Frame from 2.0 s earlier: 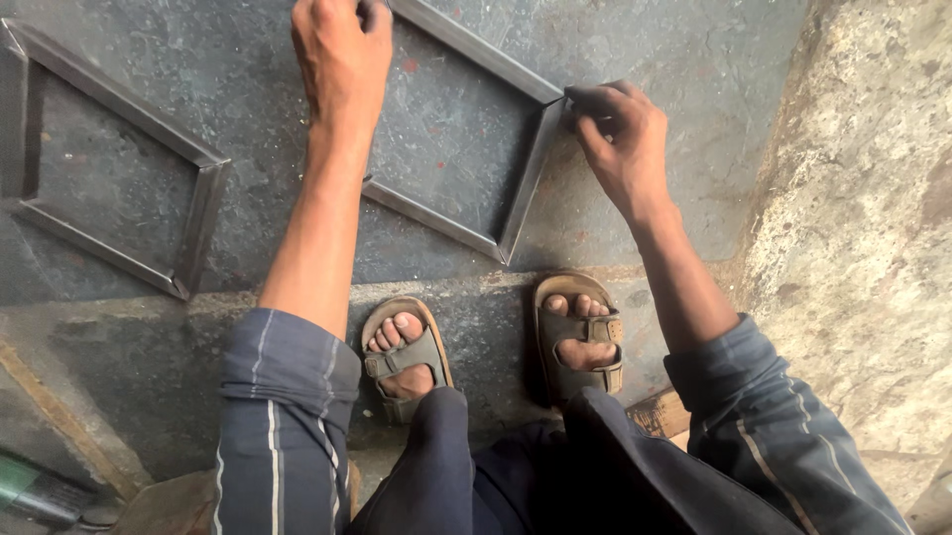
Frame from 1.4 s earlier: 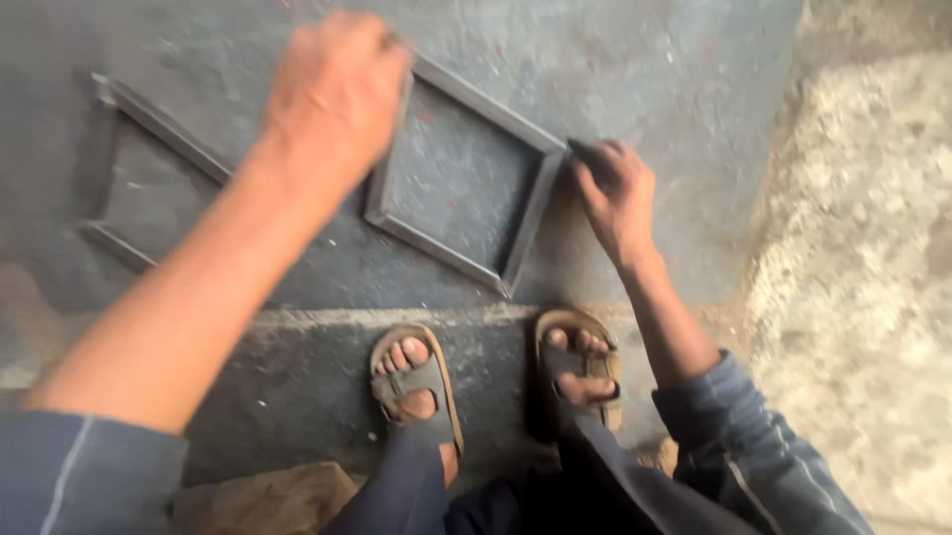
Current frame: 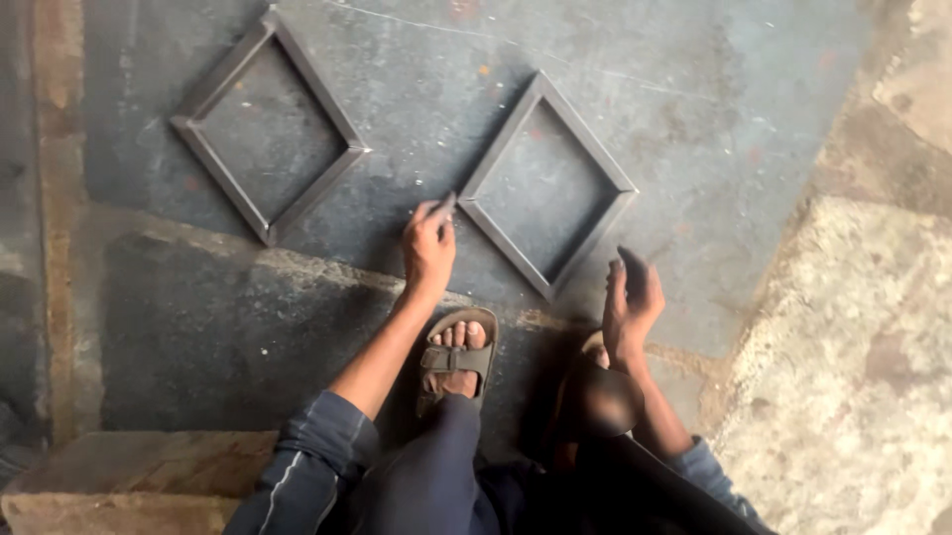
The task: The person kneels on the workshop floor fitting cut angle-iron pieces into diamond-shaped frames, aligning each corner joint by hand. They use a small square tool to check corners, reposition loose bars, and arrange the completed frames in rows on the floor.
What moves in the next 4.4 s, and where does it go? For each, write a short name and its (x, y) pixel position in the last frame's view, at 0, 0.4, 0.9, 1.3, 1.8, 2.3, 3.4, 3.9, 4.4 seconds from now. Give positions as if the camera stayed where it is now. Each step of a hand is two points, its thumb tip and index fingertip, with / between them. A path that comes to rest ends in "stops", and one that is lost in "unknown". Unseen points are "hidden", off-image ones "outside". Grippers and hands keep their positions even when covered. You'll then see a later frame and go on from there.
left hand: (445, 218)/(451, 193) (444, 225)/(446, 203) (442, 219)/(444, 196) (534, 304)/(553, 269) (525, 290)/(536, 276) (524, 292)/(536, 278) (433, 240)/(428, 213) (434, 223)/(432, 199) (431, 220)/(430, 199)
right hand: (615, 263)/(618, 249) (568, 317)/(581, 307) (558, 314)/(569, 303) (556, 315)/(565, 305) (559, 314)/(561, 298) (561, 318)/(562, 300) (552, 317)/(561, 306) stops

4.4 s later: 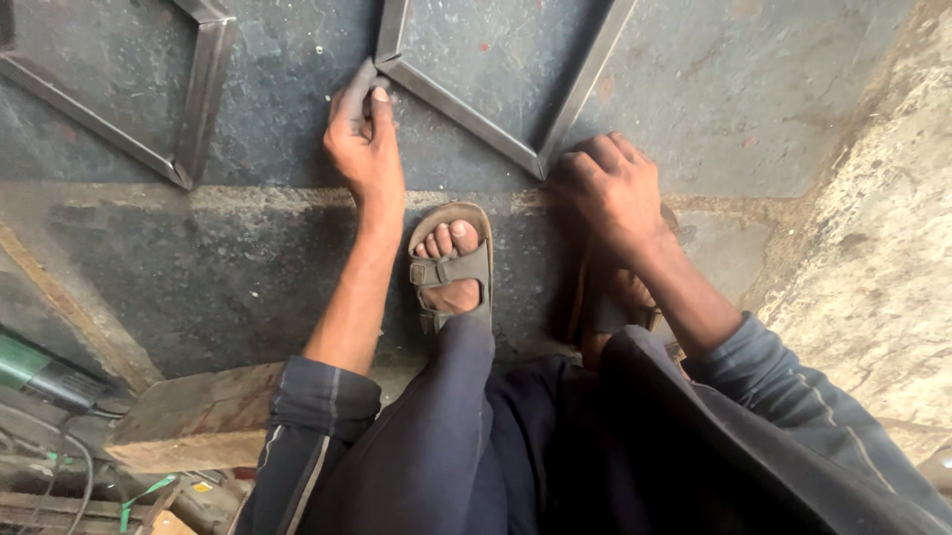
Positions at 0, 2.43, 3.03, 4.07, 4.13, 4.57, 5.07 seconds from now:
left hand: (378, 91)/(368, 62) outside outside (374, 91)/(360, 49) (375, 90)/(361, 49) (364, 84)/(345, 43) outside
right hand: (558, 186)/(566, 166) (648, 21)/outside (648, 19)/outside outside outside outside outside

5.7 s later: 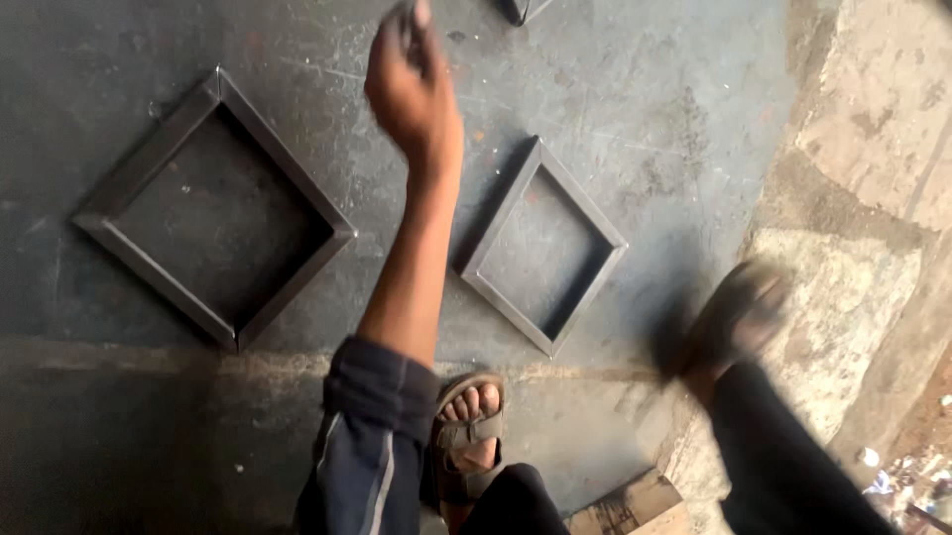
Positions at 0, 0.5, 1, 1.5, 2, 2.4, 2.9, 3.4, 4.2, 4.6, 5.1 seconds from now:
mitred steel tube piece: (515, 9) (515, 9) (398, 10) (374, 83) (354, 103) outside (351, 47) (368, 48) (405, 100) (423, 99) (416, 56)
mitred steel tube piece: (538, 7) (538, 7) (540, 19) outside outside outside outside outside outside (327, 3) (321, 27)
left hand: (424, 24)/(413, 11) (510, 1)/outside (402, 42)/(393, 42) (381, 124)/(363, 114) (365, 115)/(335, 123) outside/(338, 4) (376, 55)/(318, 77) (347, 99)/(289, 147) (408, 72)/(351, 134) (417, 50)/(400, 161) (431, 2)/(406, 112)
right hand: (742, 128)/(757, 95) (586, 78)/(576, 23) (559, 38)/(541, 3) (533, 4)/outside outside outside outside outside outside outside outside/(295, 22)

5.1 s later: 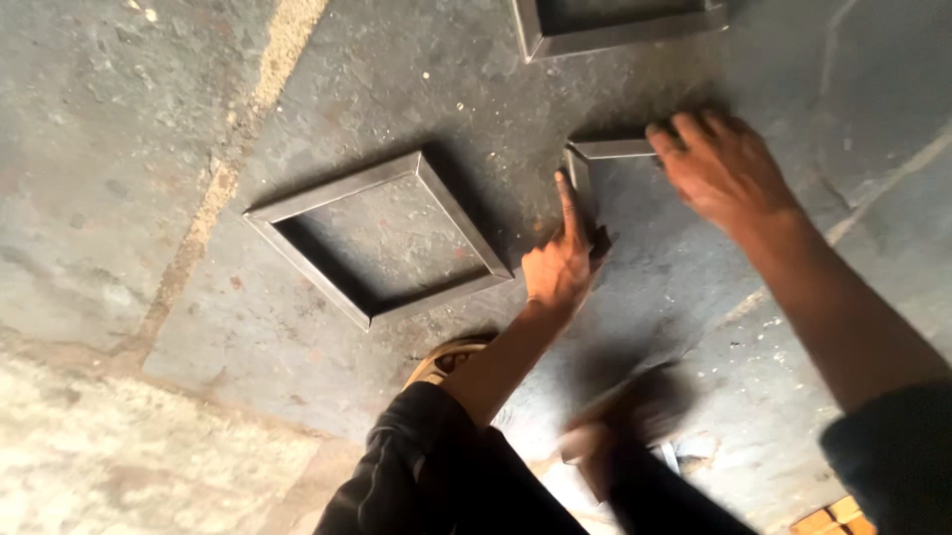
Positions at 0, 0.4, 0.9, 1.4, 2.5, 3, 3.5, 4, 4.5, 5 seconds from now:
mitred steel tube piece: (585, 211) (548, 228) (553, 209) (553, 209) (514, 187) (500, 175) (497, 174) (496, 174) (497, 182) (492, 175)
mitred steel tube piece: (643, 147) (617, 156) (586, 141) (586, 128) (558, 96) (546, 100) stops
left hand: (606, 237)/(546, 179) (565, 254)/(513, 194) (522, 294)/(500, 270) (567, 258)/(510, 255) (529, 219)/(500, 211) (525, 216)/(494, 207) (527, 215)/(494, 209) (525, 216)/(492, 211) (537, 233)/(490, 243) (527, 231)/(497, 232)
right hand: (671, 166)/(655, 127) (644, 189)/(624, 143) (610, 169)/(600, 117) (615, 140)/(605, 105) (595, 102)/(580, 69) (589, 105)/(573, 73) (586, 103)/(568, 70) (584, 99)/(567, 66) (610, 109)/(598, 56) (619, 90)/(610, 57)

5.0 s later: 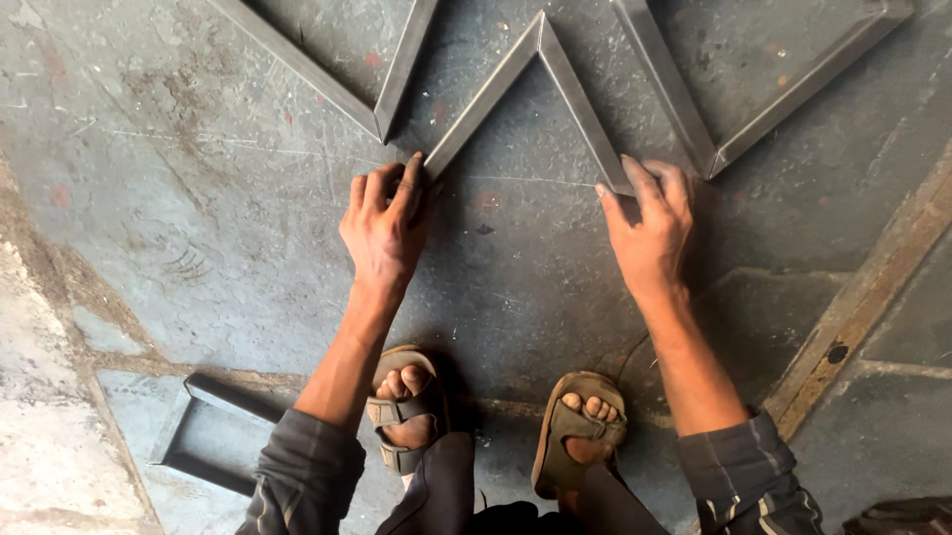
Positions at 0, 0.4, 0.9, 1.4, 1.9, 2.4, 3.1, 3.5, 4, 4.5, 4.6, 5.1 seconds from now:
mitred steel tube piece: (480, 101) (455, 145) stops
mitred steel tube piece: (583, 107) (597, 144) stops
mitred steel tube piece: (208, 474) (208, 474) (208, 474) (208, 474) (227, 467) (233, 446) (554, 270) (556, 285) (570, 309) (641, 331) stops
mitred steel tube piece: (173, 421) (173, 421) (173, 421) (173, 421) (173, 421) (173, 421) (173, 421) (167, 422) (404, 287) (457, 289) (464, 295) (488, 311)
left hand: (435, 188)/(419, 153) (390, 269)/(337, 224) (233, 427)/(207, 461) (271, 379)/(190, 381) (229, 433)/(216, 454) (249, 431)/(240, 444) (259, 388)/(224, 350) (177, 416)/(160, 414) (419, 295)/(398, 302) (470, 292)/(459, 294) (473, 297)/(471, 295) (468, 309)/(479, 304)
right hand: (600, 190)/(625, 160) (611, 213)/(654, 172) (592, 259)/(580, 232) (562, 364)/(530, 337) (580, 339)/(560, 309) (578, 328)/(570, 302) (542, 282)/(556, 269) (560, 300)/(563, 262) (569, 315)/(571, 293) (560, 342)/(580, 299) (530, 367)/(547, 301) (558, 298)/(561, 258)

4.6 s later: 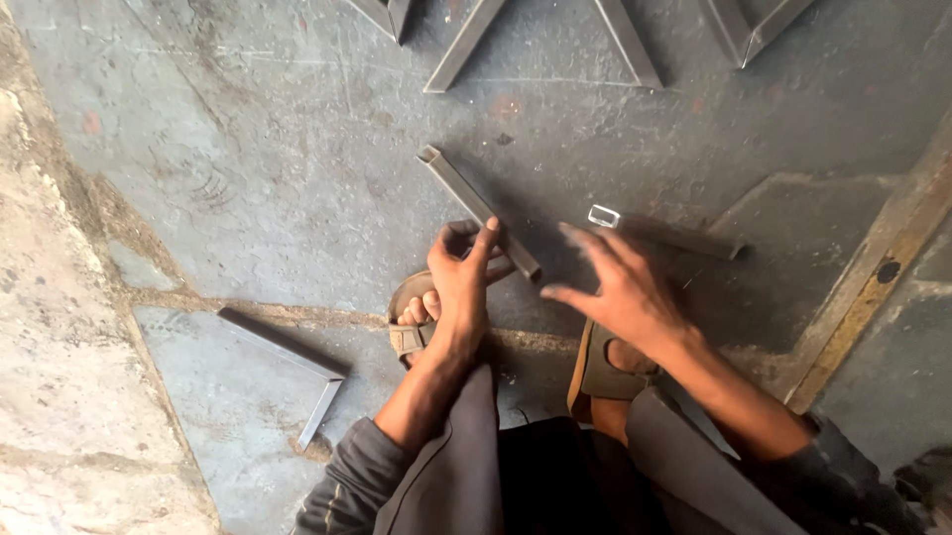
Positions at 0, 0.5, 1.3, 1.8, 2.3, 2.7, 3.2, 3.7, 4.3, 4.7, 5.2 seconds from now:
mitred steel tube piece: (669, 235) (669, 235) (669, 235) (669, 235) (669, 235) (669, 235) (661, 228) (665, 229) (663, 204) (629, 184) (611, 163)
mitred steel tube piece: (480, 213) (506, 228) (505, 165) (495, 155) stops
left hand: (490, 225)/(489, 228) (486, 237)/(497, 238) (430, 134)/(409, 105) (435, 124)/(417, 94) (434, 119)/(420, 88) (434, 112)/(420, 85) (430, 87)/(423, 81) (422, 85)/(419, 77) stops
right hand: (552, 297)/(568, 226) (580, 224)/(582, 172) (549, 210)/(569, 194) (541, 204)/(566, 198) (534, 216)/(558, 198) (539, 228)/(553, 185) (638, 226)/(654, 202) (675, 241)/(676, 204) (670, 212)/(647, 181) (631, 195)/(596, 178) (615, 180)/(578, 169)

